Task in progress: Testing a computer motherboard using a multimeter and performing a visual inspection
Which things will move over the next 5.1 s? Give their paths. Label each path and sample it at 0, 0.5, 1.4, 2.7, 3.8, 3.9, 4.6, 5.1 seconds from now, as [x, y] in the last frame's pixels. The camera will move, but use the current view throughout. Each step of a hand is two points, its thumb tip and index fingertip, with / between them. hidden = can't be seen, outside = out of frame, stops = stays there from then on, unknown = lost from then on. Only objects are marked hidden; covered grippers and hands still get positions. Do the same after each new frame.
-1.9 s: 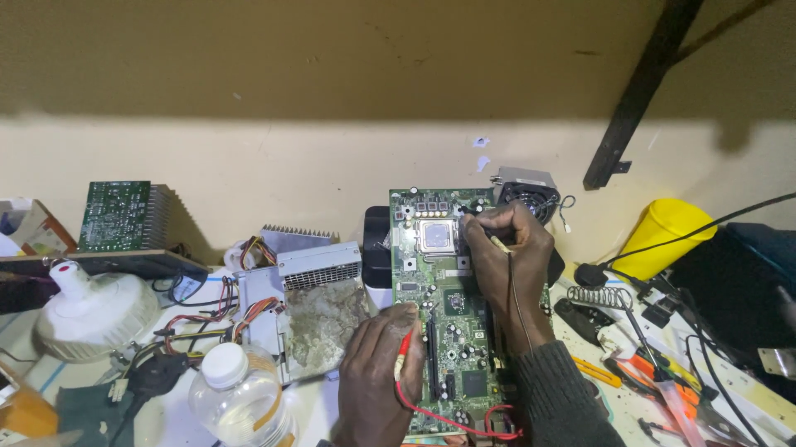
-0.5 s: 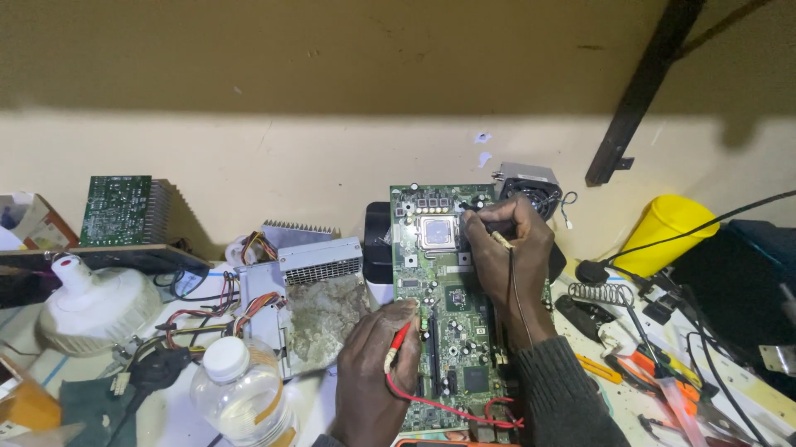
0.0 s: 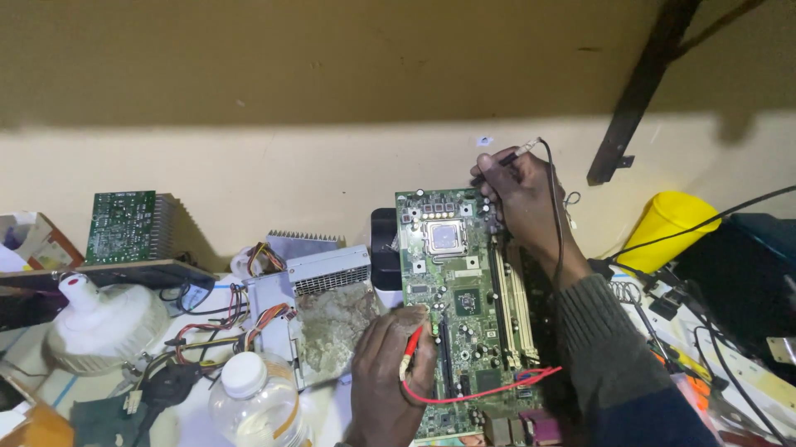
right hand: [484, 160]/[477, 174] [475, 165]/[473, 176] [474, 164]/[472, 181] [474, 165]/[472, 182] [472, 171]/[473, 185] [471, 168]/[471, 185] [469, 168]/[471, 189] [466, 159]/[471, 171]

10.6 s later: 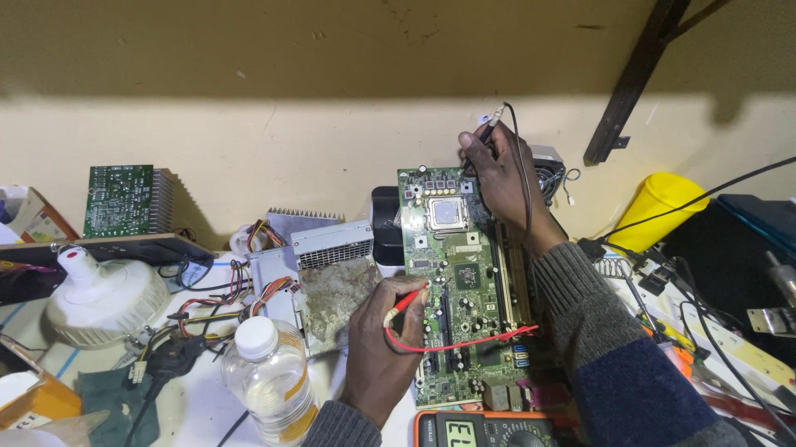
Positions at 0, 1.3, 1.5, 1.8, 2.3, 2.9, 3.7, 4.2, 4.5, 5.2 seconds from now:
black multimeter probe: [485, 135] [469, 151] [468, 153] [469, 153] [469, 155] [474, 154] [466, 156] stops
right hand: [461, 132]/[465, 152] [453, 149]/[454, 156] [450, 151]/[450, 164] [449, 149]/[450, 160] [451, 150]/[450, 164] [457, 150]/[456, 158] [449, 154]/[451, 175] [449, 154]/[450, 169] [450, 157]/[455, 158] [448, 154]/[454, 177]

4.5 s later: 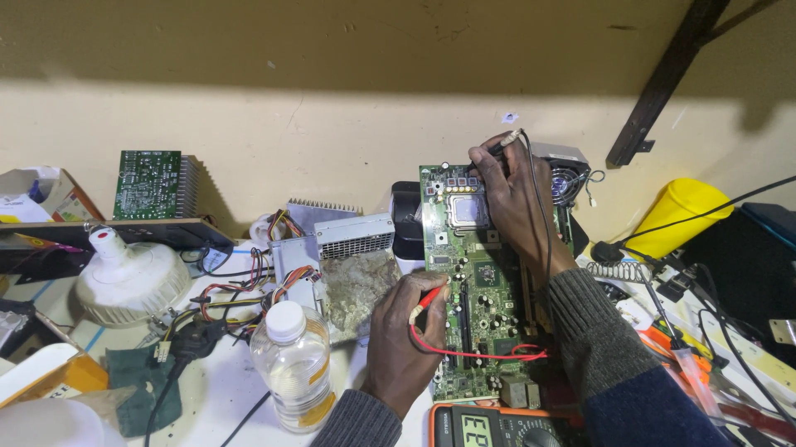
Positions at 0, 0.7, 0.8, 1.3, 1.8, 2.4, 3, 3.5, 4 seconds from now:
right hand: [478, 151]/[480, 154] [476, 149]/[479, 172] [475, 148]/[476, 166] [478, 149]/[477, 154] [485, 144]/[482, 158] [480, 146]/[475, 149] [482, 146]/[490, 139] [481, 151]/[516, 142] [479, 149]/[476, 156]

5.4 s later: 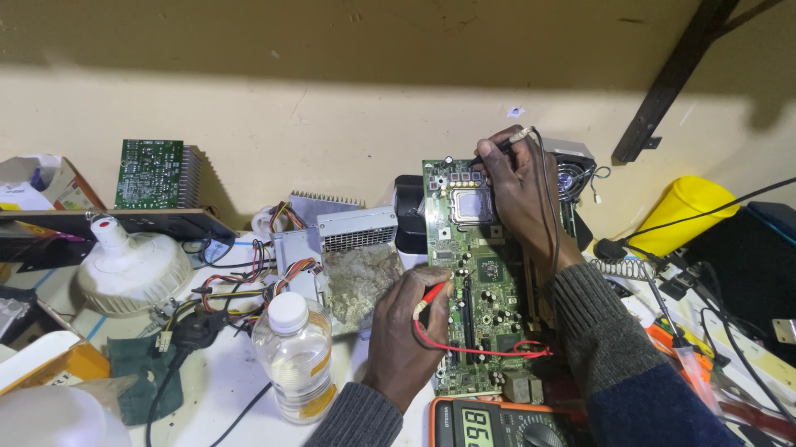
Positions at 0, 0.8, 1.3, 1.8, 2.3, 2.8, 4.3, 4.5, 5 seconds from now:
black multimeter probe: [502, 145] [504, 143] [486, 164] [494, 159] [497, 161] [493, 165] [492, 169] [492, 165] [493, 159]
right hand: [484, 138]/[481, 155] [485, 139]/[484, 145] [469, 164]/[475, 160] [484, 158]/[481, 158] [485, 157]/[484, 159] [480, 163]/[481, 159] [472, 165]/[474, 166] [473, 162]/[478, 162] [472, 156]/[477, 157]

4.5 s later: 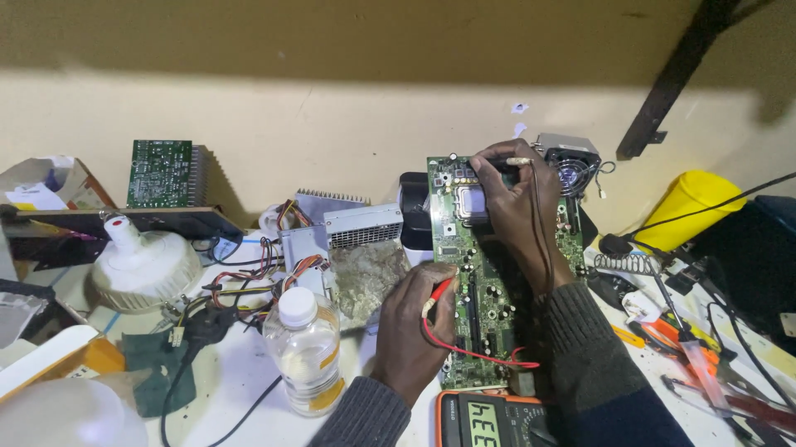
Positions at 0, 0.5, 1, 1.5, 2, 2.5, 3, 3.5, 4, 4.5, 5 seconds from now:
black multimeter probe: [496, 161] [497, 155] [488, 121] [479, 103] [475, 110] [474, 114] stops
right hand: [477, 158]/[483, 158] [476, 152]/[481, 154] [467, 121]/[468, 128] [453, 108]/[462, 131] [451, 115]/[462, 130] [452, 119]/[465, 137] stops

